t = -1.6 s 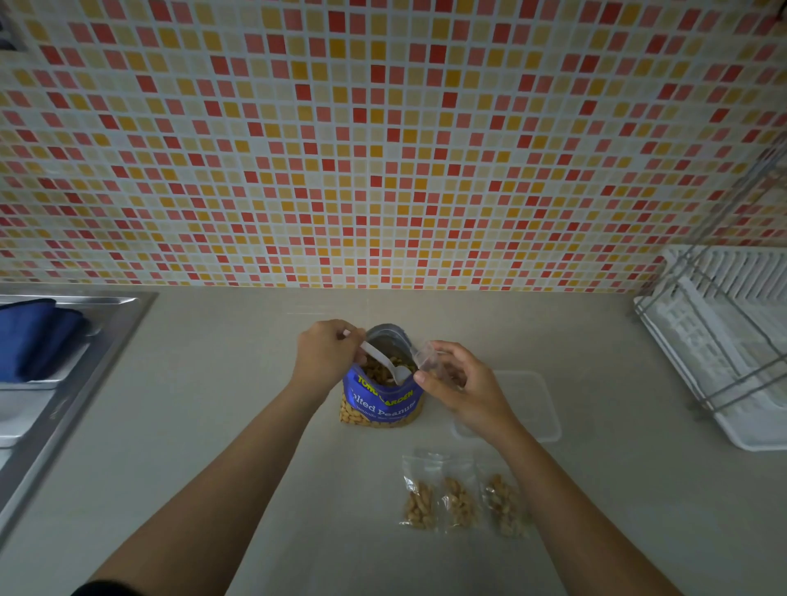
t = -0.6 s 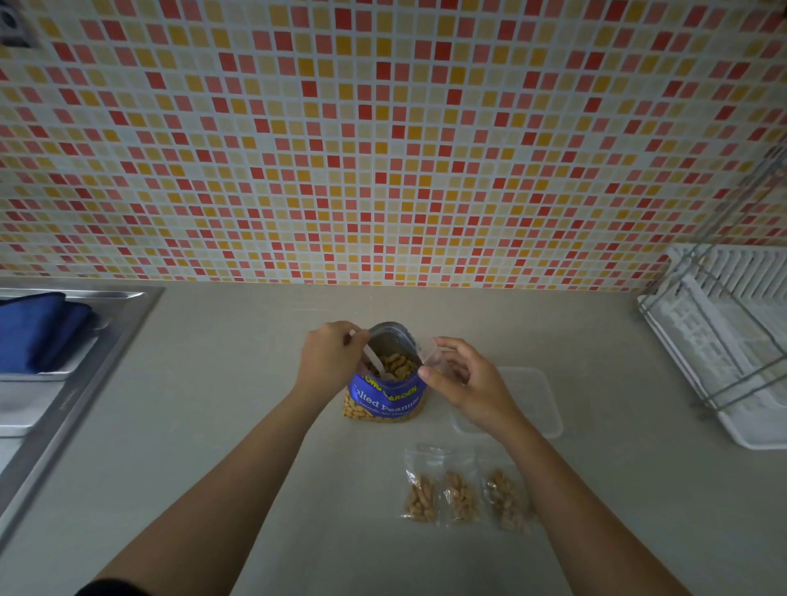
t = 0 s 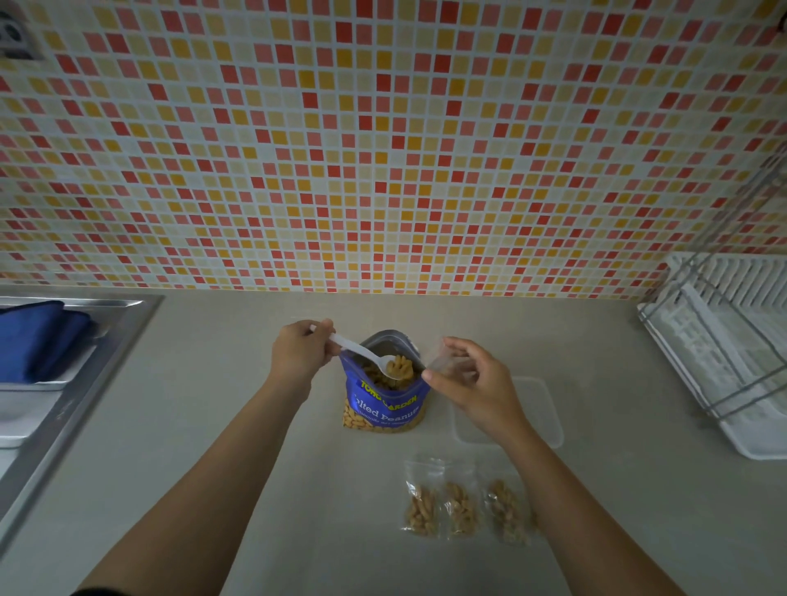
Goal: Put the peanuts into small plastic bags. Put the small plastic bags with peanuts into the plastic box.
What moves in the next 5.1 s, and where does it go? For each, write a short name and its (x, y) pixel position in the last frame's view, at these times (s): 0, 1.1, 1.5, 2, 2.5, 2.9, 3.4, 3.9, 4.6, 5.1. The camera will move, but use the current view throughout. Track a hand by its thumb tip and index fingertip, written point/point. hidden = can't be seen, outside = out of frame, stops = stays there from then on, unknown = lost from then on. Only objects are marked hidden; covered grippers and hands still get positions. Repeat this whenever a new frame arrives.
white plastic spoon: (360, 350) (364, 286) (354, 366) (351, 367) (351, 367) (351, 367) (276, 350) (314, 442) (317, 462) (317, 462)
small clear bag of peanuts: (443, 365) (432, 372) (443, 408) (393, 474) (388, 505) stops
left hand: (322, 320)/(336, 334) (329, 252)/(338, 262) (347, 345)/(324, 333) (380, 495)/(383, 488) (376, 501)/(362, 491) (329, 328)/(317, 337) (263, 346)/(271, 341) (311, 485)/(306, 494) (344, 367)/(351, 357) (338, 368)/(339, 365)
right hand: (422, 376)/(440, 340) (413, 362)/(439, 347) (434, 385)/(460, 391) (402, 446)/(406, 444) (401, 466)/(408, 457) (443, 383)/(448, 357) (440, 373)/(434, 360) (440, 374)/(435, 361) (428, 381)/(424, 372) (430, 373)/(431, 372)

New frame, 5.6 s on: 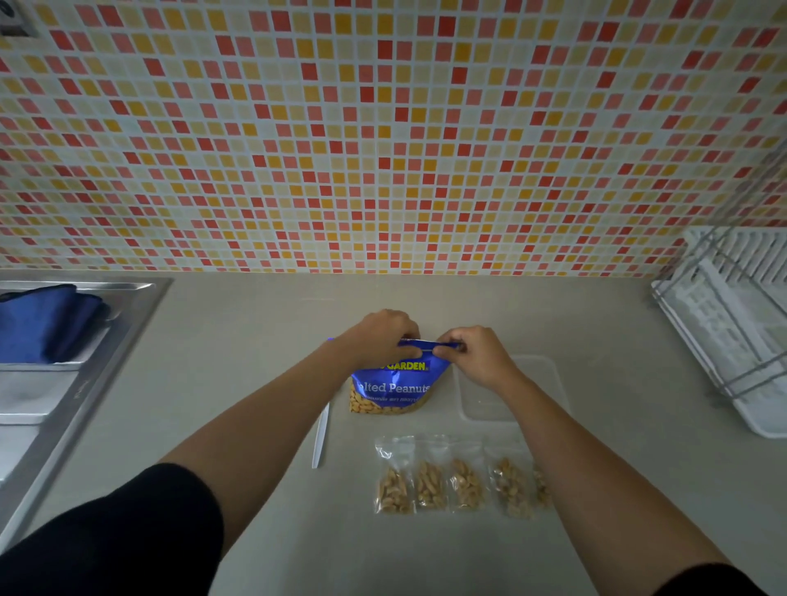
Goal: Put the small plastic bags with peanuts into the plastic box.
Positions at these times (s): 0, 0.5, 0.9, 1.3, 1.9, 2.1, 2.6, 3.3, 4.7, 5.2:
small clear bag of peanuts: (393, 480) (393, 480) (393, 480) (393, 480) (393, 480) (393, 480) (390, 479) (393, 505) (373, 523) (422, 559)
left hand: (417, 350)/(411, 344) (417, 341)/(410, 342) (371, 340)/(369, 338) (341, 339)/(339, 337) (362, 403)/(363, 389) (379, 449)/(377, 428) (379, 449)/(375, 449) (399, 461)/(396, 461) (353, 482)/(357, 480) (401, 460)/(400, 431)
right hand: (437, 351)/(434, 349) (437, 349)/(436, 348) (434, 350)/(435, 350) (433, 349)/(434, 350) (436, 384)/(433, 380) (422, 437)/(421, 425) (412, 446)/(410, 446) (408, 458)/(406, 456) (442, 449)/(425, 431) (435, 451)/(427, 447)

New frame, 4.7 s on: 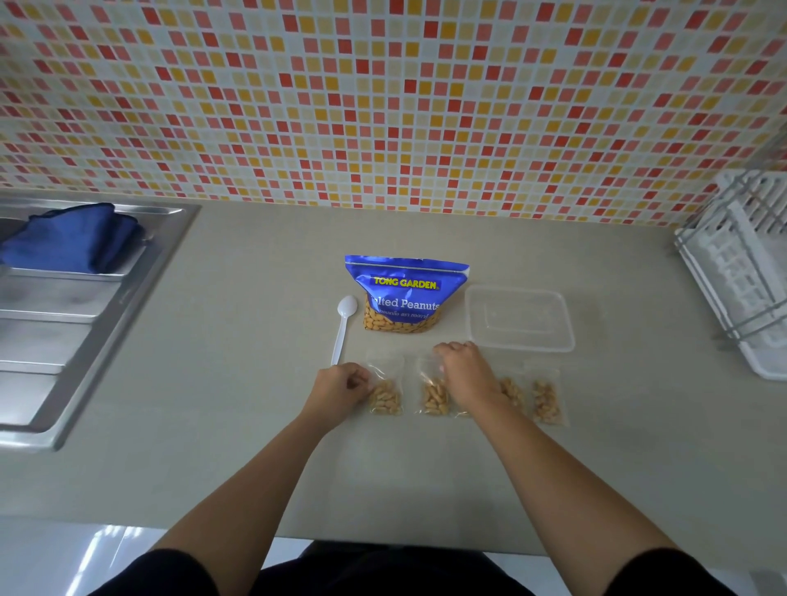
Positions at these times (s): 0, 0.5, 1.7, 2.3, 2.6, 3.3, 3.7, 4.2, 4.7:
small clear bag of peanuts: (385, 390) (407, 392) stops
small clear bag of peanuts: (433, 390) (433, 392) (439, 398) (435, 400) (451, 414) stops
small clear bag of peanuts: (462, 409) (462, 409) (462, 409) (462, 409) (470, 390) (468, 396) (472, 397) (469, 400) (464, 401)
left hand: (367, 387)/(370, 385) (411, 369)/(412, 345) (418, 369)/(413, 371) (415, 368)/(407, 349) (440, 370)/(441, 350) (479, 372)/(471, 364) (471, 371)/(466, 373) (449, 370)/(446, 374) (453, 361)/(449, 349)
right hand: (449, 367)/(435, 352) (443, 366)/(435, 362) (457, 370)/(453, 372) (485, 376)/(472, 352) (490, 379)/(473, 352) (483, 370)/(484, 370) (488, 369)/(487, 370) (497, 369)/(491, 367) (523, 376)/(504, 354)

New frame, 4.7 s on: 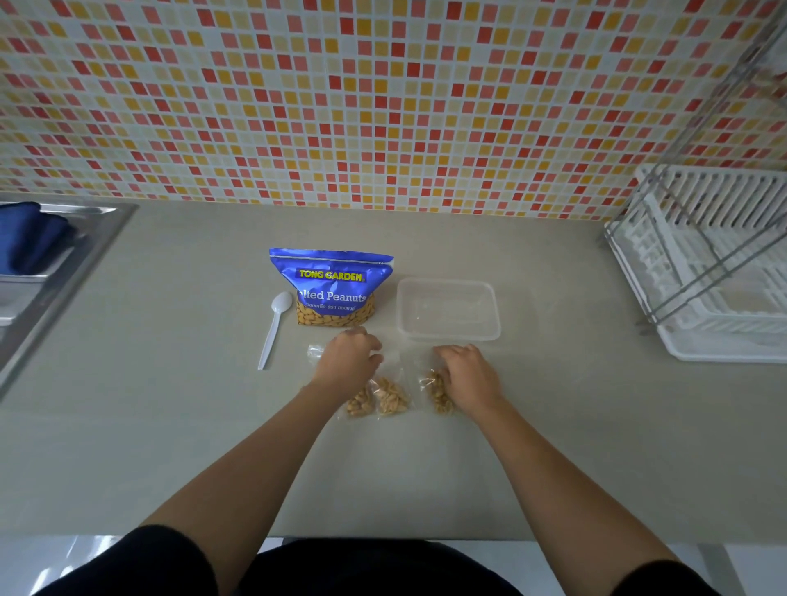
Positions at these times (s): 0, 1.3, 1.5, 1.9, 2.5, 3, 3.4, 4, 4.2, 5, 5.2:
small clear bag of peanuts: (469, 388) (469, 388) (469, 388) (469, 388) (470, 387) (454, 396) stops
left hand: (379, 352)/(378, 340) (433, 362)/(432, 360) (436, 363)/(430, 365) (423, 367)/(415, 368) (400, 361)/(390, 349) (440, 375)/(440, 360) (447, 363)/(445, 362) (435, 365)/(430, 368) (440, 359)/(428, 366) (400, 337)/(393, 338) (399, 327)/(385, 321)
right hand: (450, 365)/(435, 345) (441, 360)/(441, 360) (445, 360)/(444, 361) (453, 361)/(449, 361) (479, 374)/(487, 359) (456, 384)/(459, 371) (456, 358)/(456, 362) (460, 358)/(460, 365) (464, 357)/(462, 362) (495, 356)/(505, 348) (484, 337)/(514, 327)

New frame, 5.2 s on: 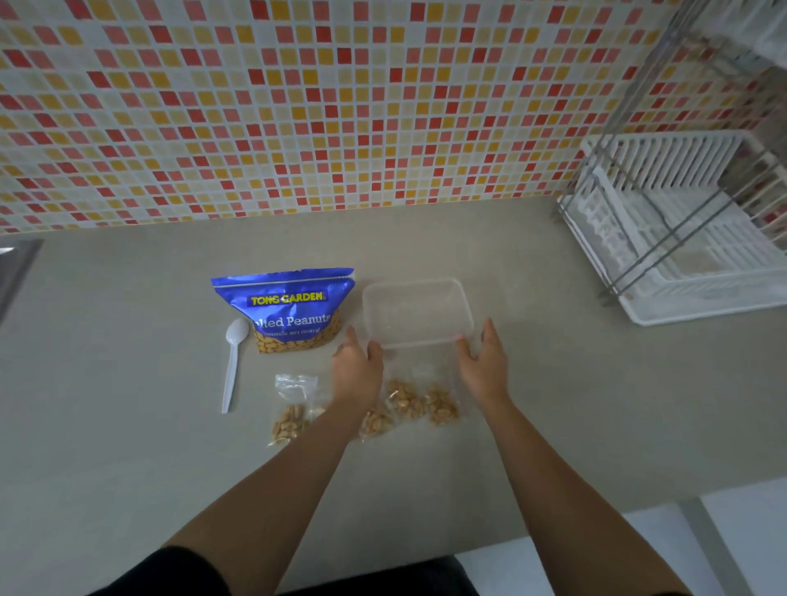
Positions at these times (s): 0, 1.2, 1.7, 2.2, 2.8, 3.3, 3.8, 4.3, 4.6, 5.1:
small clear bag of peanuts: (290, 413) (290, 413) (290, 413) (290, 413) (290, 413) (290, 413) (290, 413) (290, 413) (296, 419) (349, 424)
small clear bag of peanuts: (317, 410) (317, 410) (317, 410) (317, 410) (317, 410) (317, 410) (317, 410) (317, 410) (334, 417) (385, 405)
small clear bag of peanuts: (375, 419) (375, 419) (375, 419) (387, 414) (401, 408) (398, 363) (397, 326) (389, 332) stops
small clear bag of peanuts: (403, 393) (403, 393) (403, 393) (403, 393) (421, 394) (417, 349) (412, 324) stops
small clear bag of peanuts: (440, 398) (440, 398) (440, 398) (444, 396) (449, 393) (451, 357) (434, 323) stops
clear plastic box lid: (417, 312) (515, 304) (507, 312) stops
left hand: (370, 341)/(355, 335) (374, 325)/(362, 319) (364, 352)/(362, 338) (405, 405)/(398, 389) (421, 395)/(403, 395) (412, 348)/(405, 343) (395, 312)/(392, 313) (388, 346)/(378, 333) (294, 403)/(296, 392) (353, 435)/(351, 410)
right hand: (459, 337)/(487, 321) (529, 336)/(553, 310) (492, 360)/(488, 337) (438, 409)/(426, 380) (440, 415)/(442, 387) (460, 357)/(455, 326) (444, 323)/(439, 304) (428, 328)/(427, 317) (349, 407)/(358, 393) (381, 426)/(382, 403)

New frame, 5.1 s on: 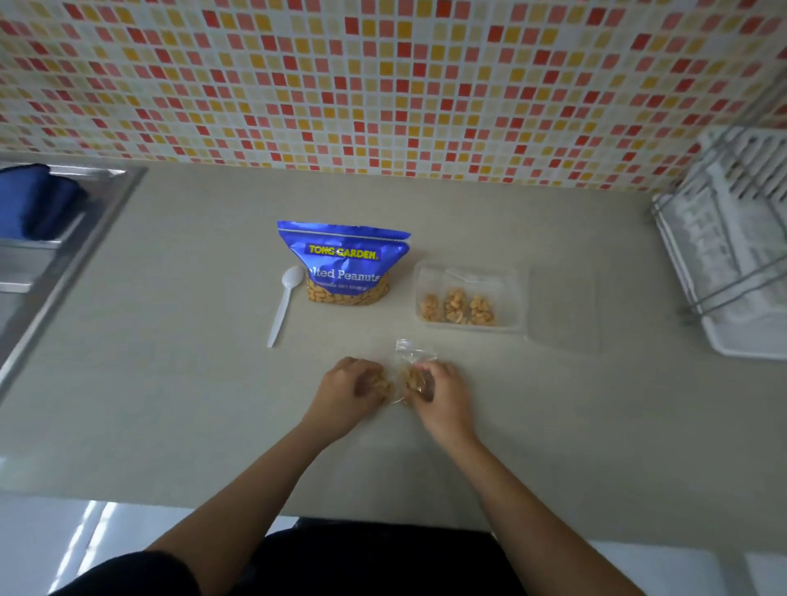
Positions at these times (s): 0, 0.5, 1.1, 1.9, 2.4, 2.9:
small clear bag of peanuts: (378, 383) (438, 328) (447, 303) stops
small clear bag of peanuts: (416, 374) (498, 328) (485, 302) (484, 309) stops
clear plastic box lid: (562, 308) (562, 308) (562, 308) (590, 265) (471, 292) (466, 305)
left hand: (380, 393)/(383, 370) (427, 327)/(430, 303) (428, 317)/(425, 297) (429, 304)/(413, 285) (412, 297)/(419, 301) (410, 307)/(406, 295)
right hand: (408, 392)/(414, 371) (502, 333)/(504, 311) (513, 297)/(521, 279) (604, 312)/(638, 303) (527, 275)/(526, 267) (519, 291)/(522, 281)

